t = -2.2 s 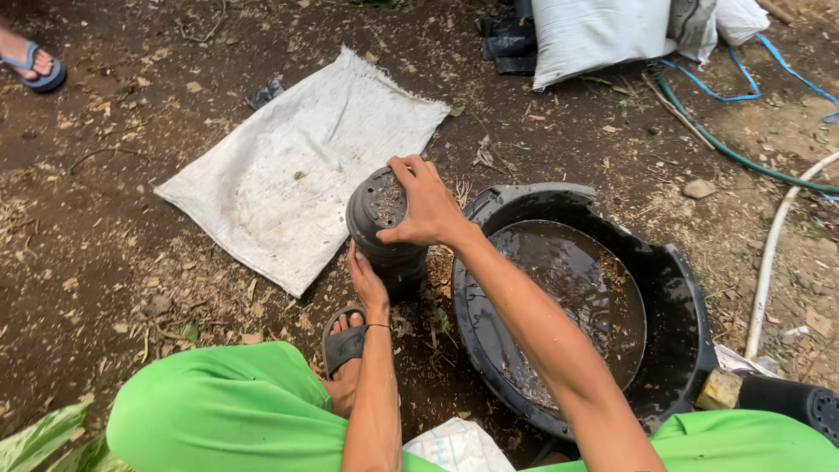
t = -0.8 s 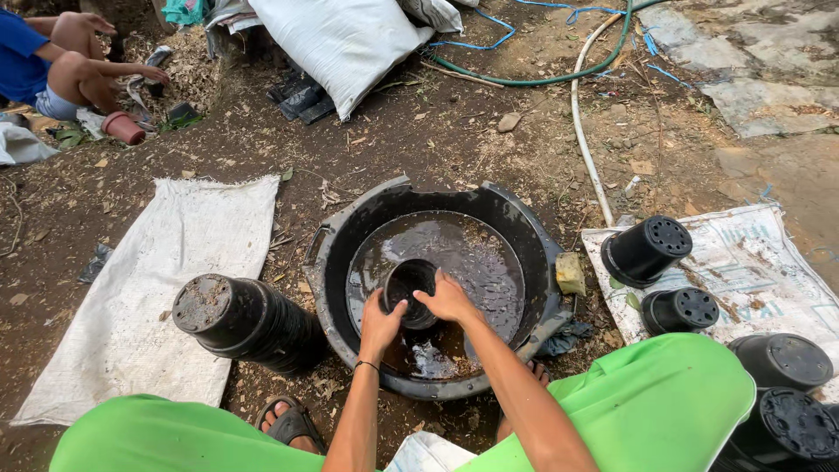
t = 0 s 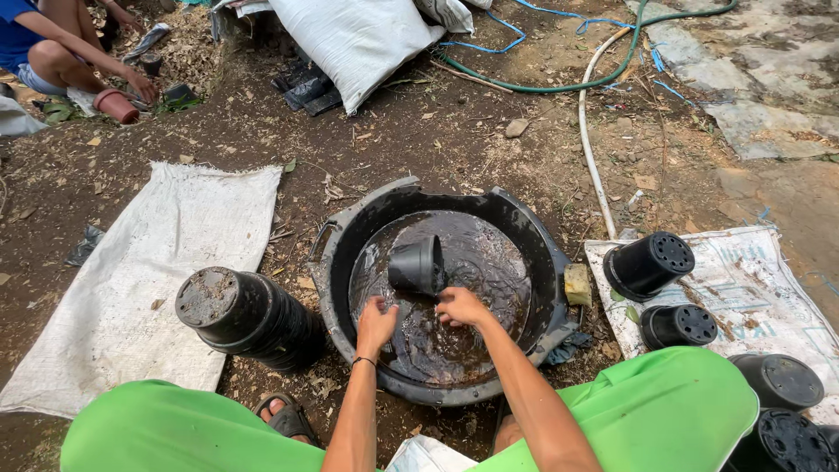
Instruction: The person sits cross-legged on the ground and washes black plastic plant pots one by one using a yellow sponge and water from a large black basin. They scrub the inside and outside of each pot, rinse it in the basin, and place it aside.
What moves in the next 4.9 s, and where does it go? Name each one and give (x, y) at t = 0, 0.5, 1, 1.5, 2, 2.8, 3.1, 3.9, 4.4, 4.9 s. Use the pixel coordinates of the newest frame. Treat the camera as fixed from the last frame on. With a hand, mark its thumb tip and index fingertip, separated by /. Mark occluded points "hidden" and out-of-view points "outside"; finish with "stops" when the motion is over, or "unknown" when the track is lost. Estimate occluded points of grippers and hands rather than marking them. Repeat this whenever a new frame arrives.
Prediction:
black plastic plant pot: (417, 266) (417, 266) (417, 266) (417, 266) (417, 266) (417, 266) (417, 266) (386, 266) (384, 228) (384, 228)
left hand: (395, 306)/(382, 298) (420, 342)/(411, 331) (412, 327)/(411, 312) (407, 319)/(409, 311) (409, 318)/(412, 305) (396, 292)/(384, 278) (401, 307)/(387, 270) (390, 302)/(365, 284) (384, 286)/(365, 276) (395, 296)/(389, 278)
right hand: (438, 308)/(440, 297) (441, 323)/(446, 319) (435, 333)/(438, 321) (440, 310)/(443, 311) (434, 304)/(435, 301) (433, 310)/(433, 295) (434, 305)/(440, 285) (429, 303)/(460, 291) (443, 287)/(454, 295) (410, 304)/(416, 262)

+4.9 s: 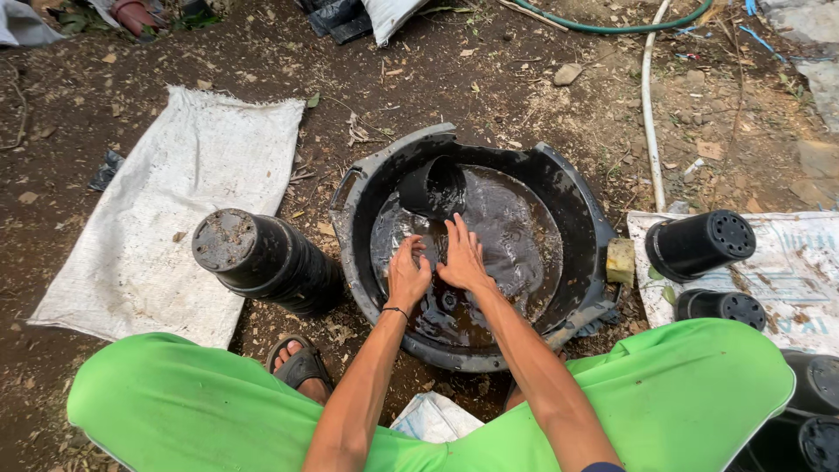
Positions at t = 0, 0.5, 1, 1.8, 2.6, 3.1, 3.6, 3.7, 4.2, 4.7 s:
black plastic plant pot: (433, 189) (433, 189) (453, 244) (439, 245) (305, 271) (341, 266) (347, 279) (344, 278) (324, 299) (329, 289)
yellow sponge: (620, 260) (620, 260) (620, 260) (631, 269) (483, 281) (481, 233) (443, 245) (450, 240) (494, 269) (445, 239)
left hand: (422, 256)/(418, 236) (421, 254)/(405, 233) (425, 254)/(405, 239) (440, 248)/(392, 222) (427, 238)/(379, 228) (454, 273)/(416, 222) (453, 286)/(430, 234) (451, 287)/(428, 233) (450, 257)/(415, 232) (433, 241)/(397, 237)
right hand: (437, 266)/(448, 222) (422, 243)/(426, 222) (438, 252)/(449, 235) (588, 235)/(628, 223) (480, 291)/(488, 277) (478, 215)/(483, 213) (433, 245)/(449, 239) (435, 243)/(451, 238) (487, 270)/(504, 261) (436, 243)/(448, 236)

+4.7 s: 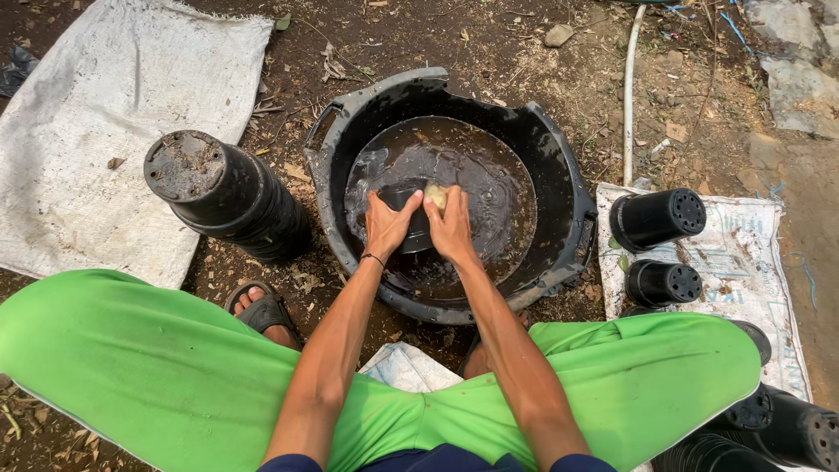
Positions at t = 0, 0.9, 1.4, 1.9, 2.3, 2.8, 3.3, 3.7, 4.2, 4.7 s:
black plastic plant pot: (405, 215) (421, 224) (416, 216) (409, 212) (404, 219) (421, 224) (401, 202) (399, 196) (416, 212) (399, 196)
yellow sponge: (435, 197) (455, 201) (449, 195) (448, 244) (430, 206) (459, 202) (442, 205) (419, 225) (460, 205) (453, 195)
left hand: (425, 197)/(384, 190) (417, 202)/(403, 197) (420, 200)/(407, 206) (408, 195)/(390, 192) (417, 198)/(383, 201) (419, 202)/(408, 195) (408, 183)/(366, 187) (404, 183)/(362, 188) (395, 198)/(390, 180) (408, 195)/(388, 182)
right hand: (427, 200)/(438, 193) (444, 199)/(450, 200) (446, 195)/(447, 189) (444, 235)/(452, 239) (420, 204)/(435, 203) (455, 199)/(463, 205) (430, 205)/(445, 200) (411, 227)/(421, 217) (458, 197)/(461, 202) (454, 187)/(456, 191)

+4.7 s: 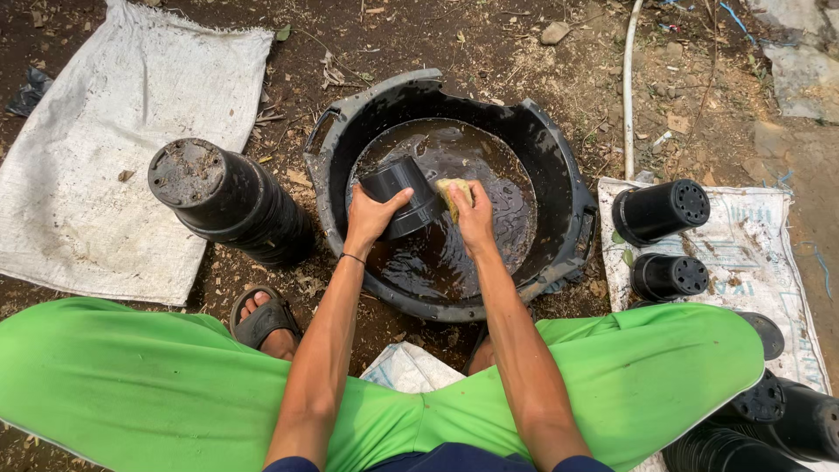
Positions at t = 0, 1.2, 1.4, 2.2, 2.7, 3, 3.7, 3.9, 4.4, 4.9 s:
black plastic plant pot: (400, 197) (408, 212) (402, 209) (402, 205) (414, 196) (403, 199) (438, 213) (431, 221) (425, 196) (419, 200)
yellow sponge: (454, 194) (444, 200) (442, 210) (429, 215) (455, 245) (457, 218) (447, 184) (431, 193) (488, 206) (482, 200)
left hand: (409, 195)/(389, 183) (410, 191)/(383, 193) (407, 189)/(377, 192) (405, 192)/(378, 184) (377, 182)/(389, 182) (356, 183)/(389, 183) (452, 244)/(424, 186) (457, 245)/(435, 191) (445, 226)/(402, 169) (406, 184)/(394, 187)
right hand: (455, 186)/(457, 190) (430, 201)/(445, 199) (427, 212)/(438, 206) (427, 219)/(425, 209) (449, 243)/(452, 239) (472, 199)/(460, 206) (448, 166)/(446, 174) (429, 175)/(427, 187) (485, 212)/(494, 193) (478, 200)/(478, 189)

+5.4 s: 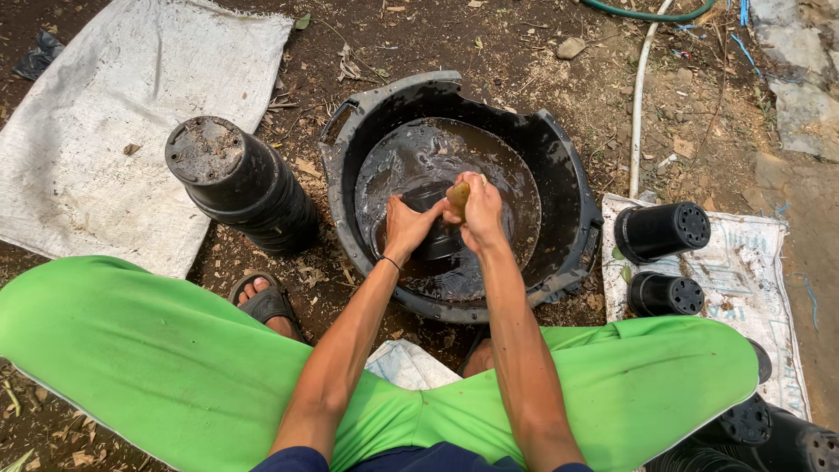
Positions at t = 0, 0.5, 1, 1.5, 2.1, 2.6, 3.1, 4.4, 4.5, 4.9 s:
black plastic plant pot: (429, 223) (429, 202) (449, 185) (422, 182) (411, 190) (395, 178) (426, 195) (417, 207) (420, 207) (427, 199)
yellow sponge: (458, 198) (485, 194) (499, 188) (513, 189) (454, 224) (420, 226) (464, 232) (466, 201) (481, 203) (457, 254)
left hand: (448, 204)/(402, 198) (423, 181)/(401, 182) (427, 184)/(400, 182) (397, 171)/(406, 178) (424, 187)/(372, 165) (412, 174)/(357, 171) (418, 193)/(398, 166) (408, 187)/(388, 189) (404, 183)/(388, 193) (386, 173)/(413, 180)
right hand: (470, 175)/(459, 183) (492, 168)/(489, 178) (464, 195)/(490, 175) (522, 178)/(506, 168) (445, 221)/(455, 215) (418, 228)/(423, 217) (459, 239)/(475, 222) (448, 204)/(462, 202) (465, 201)/(478, 203) (454, 256)/(469, 243)

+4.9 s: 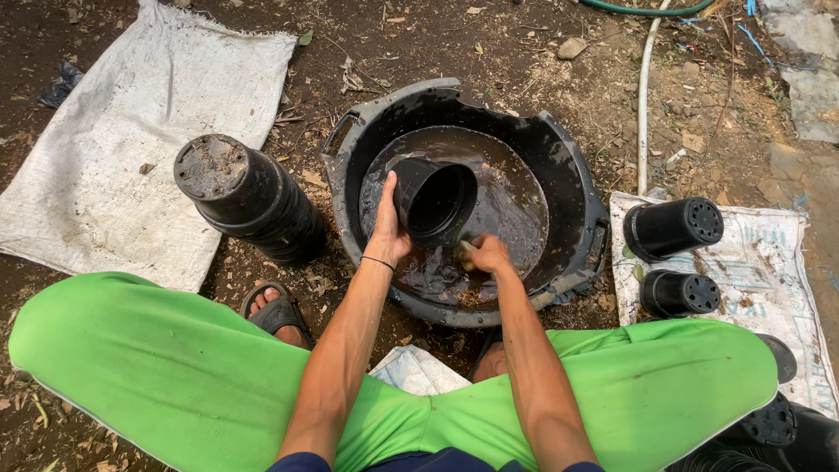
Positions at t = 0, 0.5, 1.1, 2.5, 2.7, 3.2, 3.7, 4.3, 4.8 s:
black plastic plant pot: (433, 198) (419, 198) (420, 203) (435, 196) (437, 203) (405, 189) (405, 197) (418, 208) (450, 212)
yellow sponge: (467, 252) (447, 206) (413, 245) (500, 186) (498, 199) (467, 209) (457, 209) (417, 197) (432, 224)
left hand: (390, 174)/(418, 179) (390, 170)/(410, 178) (379, 177)/(401, 176) (402, 197)/(434, 207) (392, 180)/(423, 200) (368, 158)/(395, 164) (359, 167)/(397, 170) (381, 179)/(414, 178) (406, 186)/(439, 189)
right hand: (464, 253)/(478, 240) (451, 215)/(448, 203) (418, 242)/(414, 232) (481, 197)/(491, 182) (483, 204)/(486, 186) (465, 222)/(478, 210) (462, 201)/(460, 199) (429, 202)/(426, 186) (429, 238)/(426, 224)

